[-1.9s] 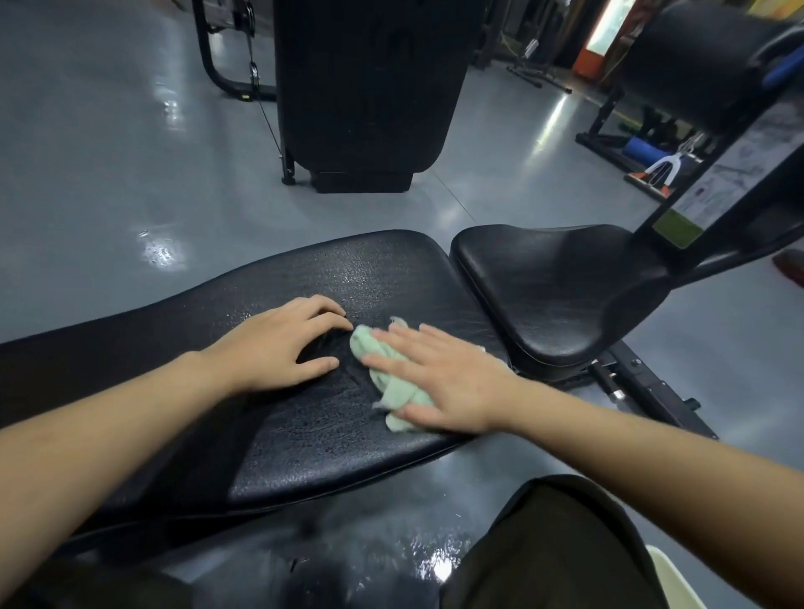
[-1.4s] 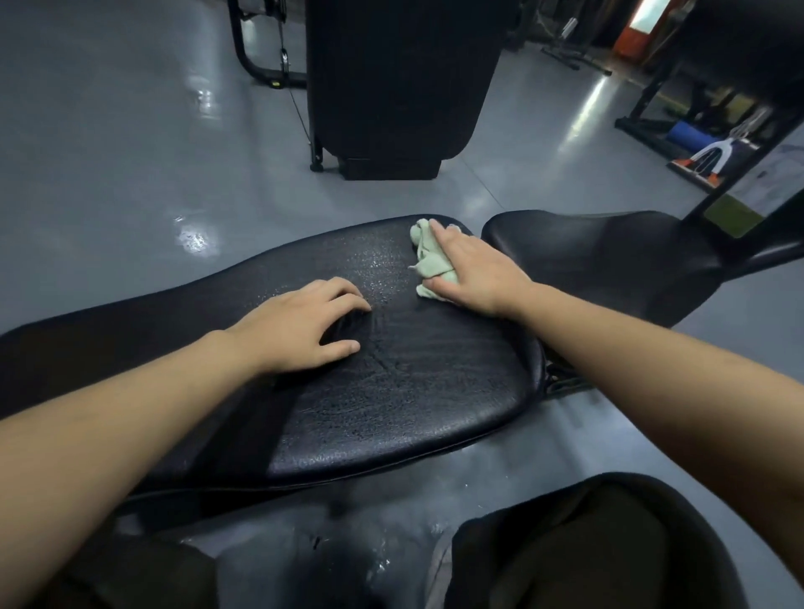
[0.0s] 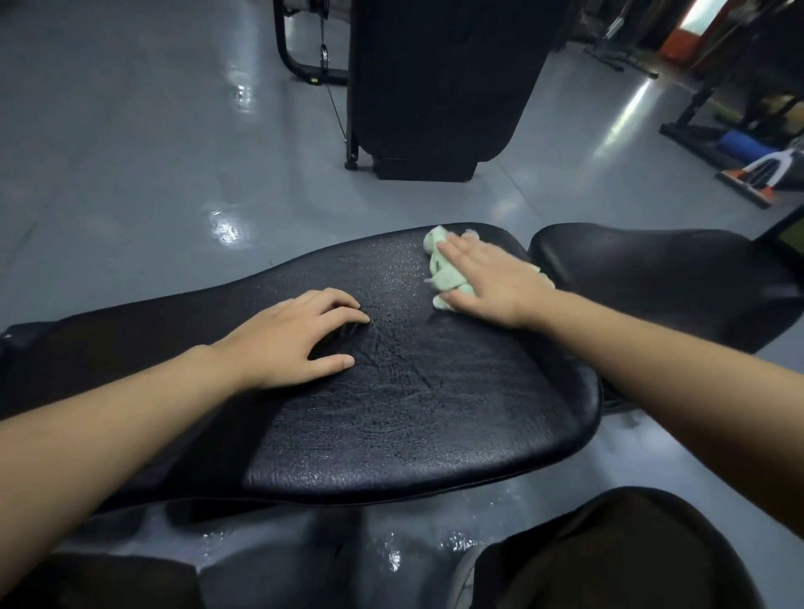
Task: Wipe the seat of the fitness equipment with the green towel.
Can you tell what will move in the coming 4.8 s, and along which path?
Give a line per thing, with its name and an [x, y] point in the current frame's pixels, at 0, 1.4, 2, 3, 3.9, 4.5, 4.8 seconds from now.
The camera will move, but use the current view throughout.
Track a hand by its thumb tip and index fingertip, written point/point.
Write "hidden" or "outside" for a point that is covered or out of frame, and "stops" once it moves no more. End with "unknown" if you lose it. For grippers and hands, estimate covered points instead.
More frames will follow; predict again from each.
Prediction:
light green towel: [448, 270] [402, 330] [395, 247] [358, 433] [349, 360] [309, 377] [339, 301]
left hand: [353, 358]/[368, 319] [339, 352]/[351, 313] [321, 357]/[337, 316] [289, 373]/[309, 330] [234, 388]/[257, 343] [227, 390]/[250, 345] [212, 396]/[237, 350]
right hand: [443, 290]/[444, 239] [401, 351]/[386, 291] [384, 262]/[392, 220] [358, 471]/[347, 387] [339, 385]/[342, 315] [303, 404]/[296, 334] [329, 323]/[336, 269]

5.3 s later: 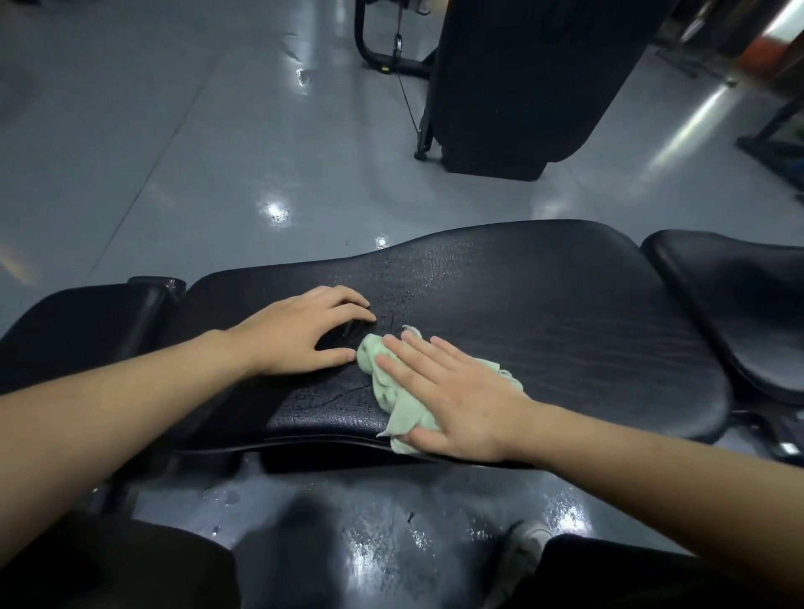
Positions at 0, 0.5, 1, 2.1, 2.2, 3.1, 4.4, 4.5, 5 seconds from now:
light green towel: [403, 394] [455, 259] [424, 333] [374, 303] [380, 275] [325, 391] [319, 292] [331, 275] [254, 388]
left hand: [357, 352]/[375, 318] [355, 354]/[375, 317] [351, 353]/[371, 317] [306, 358]/[323, 315] [301, 358]/[321, 316] [286, 369]/[299, 317] [235, 376]/[248, 316] [231, 377]/[246, 318] [211, 380]/[227, 318]
right hand: [403, 428]/[387, 354] [448, 275]/[455, 231] [425, 351]/[405, 300] [374, 320]/[360, 274] [376, 291]/[370, 248] [326, 413]/[308, 349] [309, 303]/[314, 254] [320, 285]/[330, 242] [252, 407]/[240, 344]

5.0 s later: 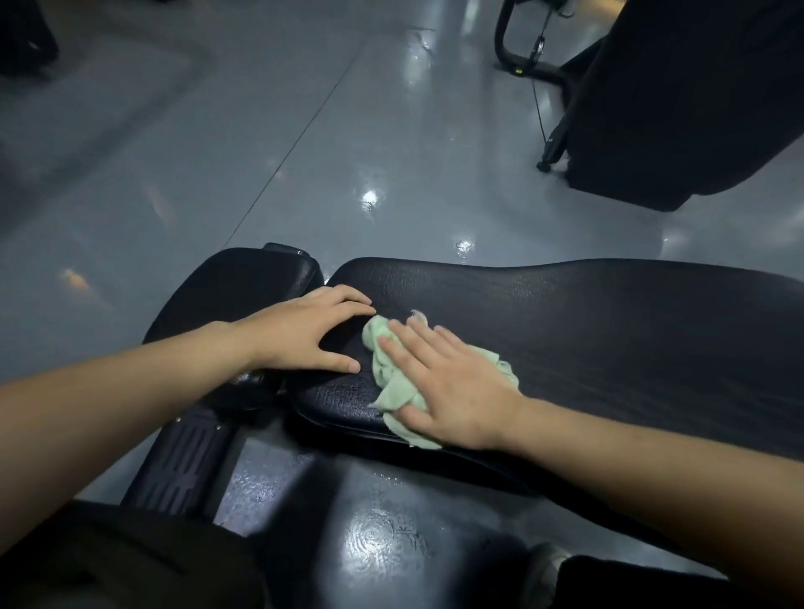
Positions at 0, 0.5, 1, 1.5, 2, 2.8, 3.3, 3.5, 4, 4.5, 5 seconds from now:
light green towel: [400, 383] [437, 288] [355, 391] [406, 291] [344, 356] [330, 383] [316, 308] [295, 394] [281, 386] [426, 416] [406, 414]
left hand: [360, 364]/[379, 307] [352, 368]/[370, 309] [338, 368]/[352, 309] [318, 365]/[341, 310] [297, 358]/[314, 300] [271, 359]/[289, 293] [270, 355]/[287, 289] [270, 345]/[288, 289] [272, 331]/[291, 294] [381, 337]/[392, 292] [384, 336]/[402, 292]
right hand: [398, 403]/[390, 335] [426, 295]/[435, 251] [352, 417]/[348, 344] [395, 304]/[407, 255] [337, 375]/[333, 309] [326, 406]/[311, 341] [310, 322]/[314, 279] [296, 411]/[292, 357] [284, 410]/[282, 337] [449, 436]/[435, 374] [423, 436]/[413, 366]

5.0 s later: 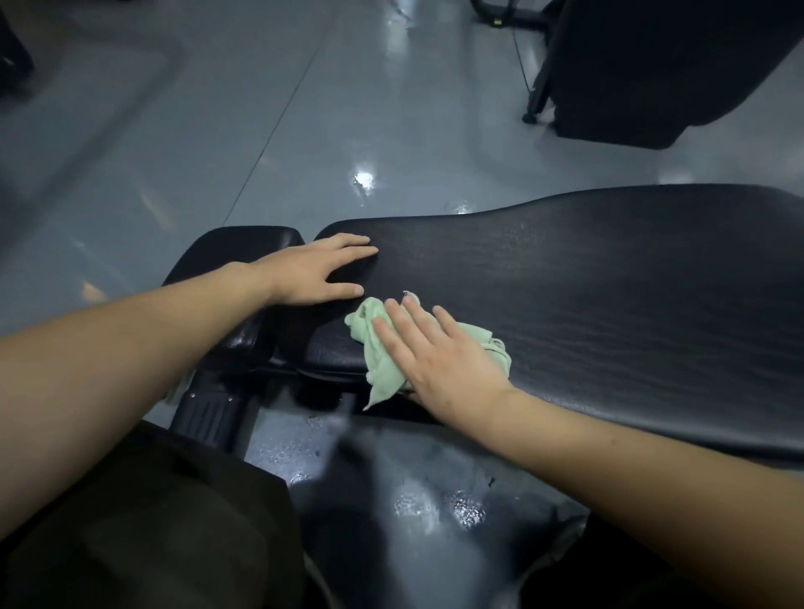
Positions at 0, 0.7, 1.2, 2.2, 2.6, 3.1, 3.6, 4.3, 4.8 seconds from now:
light green towel: [387, 355] [567, 391] [610, 401] outside outside outside outside [783, 204] [738, 176]
left hand: [362, 289]/[376, 247] [487, 295]/[506, 255] [533, 296]/[544, 255] [562, 292]/[570, 252] [567, 293]/[571, 254] [563, 297]/[571, 255] [561, 293]/[571, 254] [555, 279]/[572, 242] [534, 265]/[548, 230]
right hand: [406, 375]/[388, 310] [568, 446]/[569, 345] [608, 457]/[613, 351] [801, 480]/[802, 352] outside outside [802, 308]/outside [749, 215]/[799, 199] [714, 185]/[740, 194]

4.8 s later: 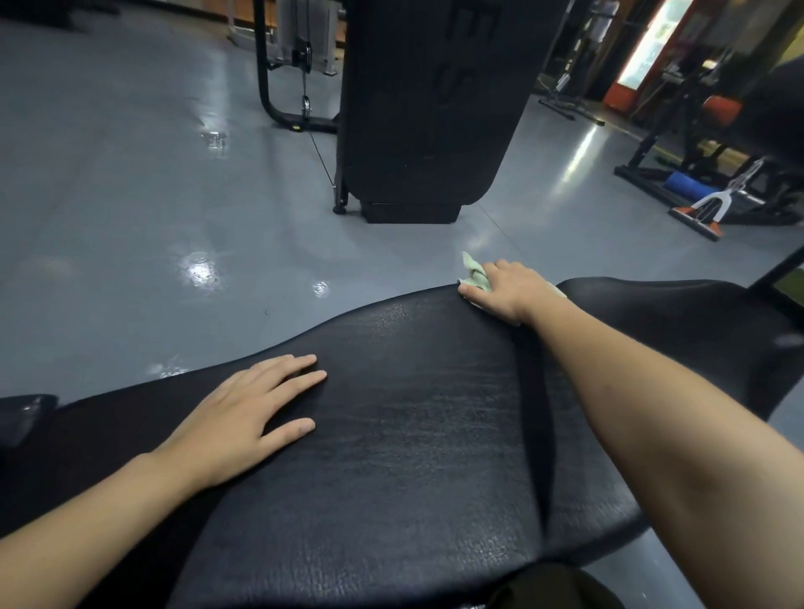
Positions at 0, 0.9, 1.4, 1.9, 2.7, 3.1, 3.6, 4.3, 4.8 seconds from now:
light green towel: [477, 275] [402, 295] [372, 299] [216, 363] [180, 369] [112, 391] [127, 382] outside outside
left hand: [308, 420]/[324, 368] [296, 423]/[309, 370] [252, 443]/[272, 388] [168, 470]/[197, 412] [93, 513]/[130, 445] [29, 546]/[73, 472] [21, 550]/[64, 473] outside outside
right hand: [462, 286]/[485, 286] [388, 313]/[411, 295] [354, 315]/[386, 303] [197, 380]/[237, 361] [159, 386]/[207, 371] [94, 412]/[143, 384] [105, 405]/[158, 382] outside outside

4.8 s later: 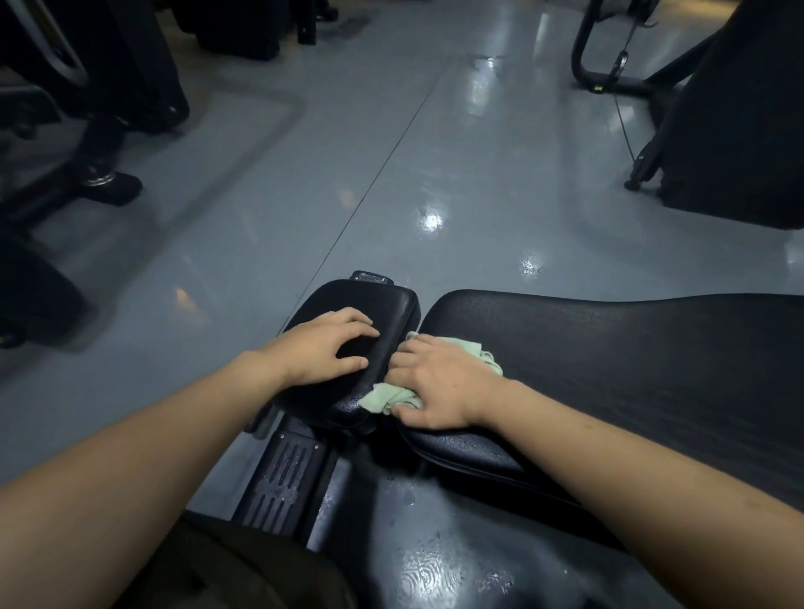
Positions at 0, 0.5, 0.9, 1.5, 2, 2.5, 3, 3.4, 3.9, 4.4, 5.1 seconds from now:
light green towel: [396, 394] [441, 385] [446, 385] [376, 369] [373, 367] [389, 309] [362, 360] [362, 313] [345, 362] [348, 294] [316, 357]
left hand: [366, 361]/[380, 332] [431, 371]/[442, 328] [427, 388]/[433, 357] [388, 349]/[399, 301] [391, 391]/[406, 347] [417, 312]/[425, 285] [395, 368]/[400, 330] [395, 310]/[392, 282] [378, 362]/[378, 326] [375, 290]/[372, 269] [341, 348]/[336, 320]
right hand: [394, 408]/[397, 389] [459, 414]/[447, 349] [461, 388]/[457, 347] [407, 358]/[414, 324] [437, 368]/[448, 343] stops

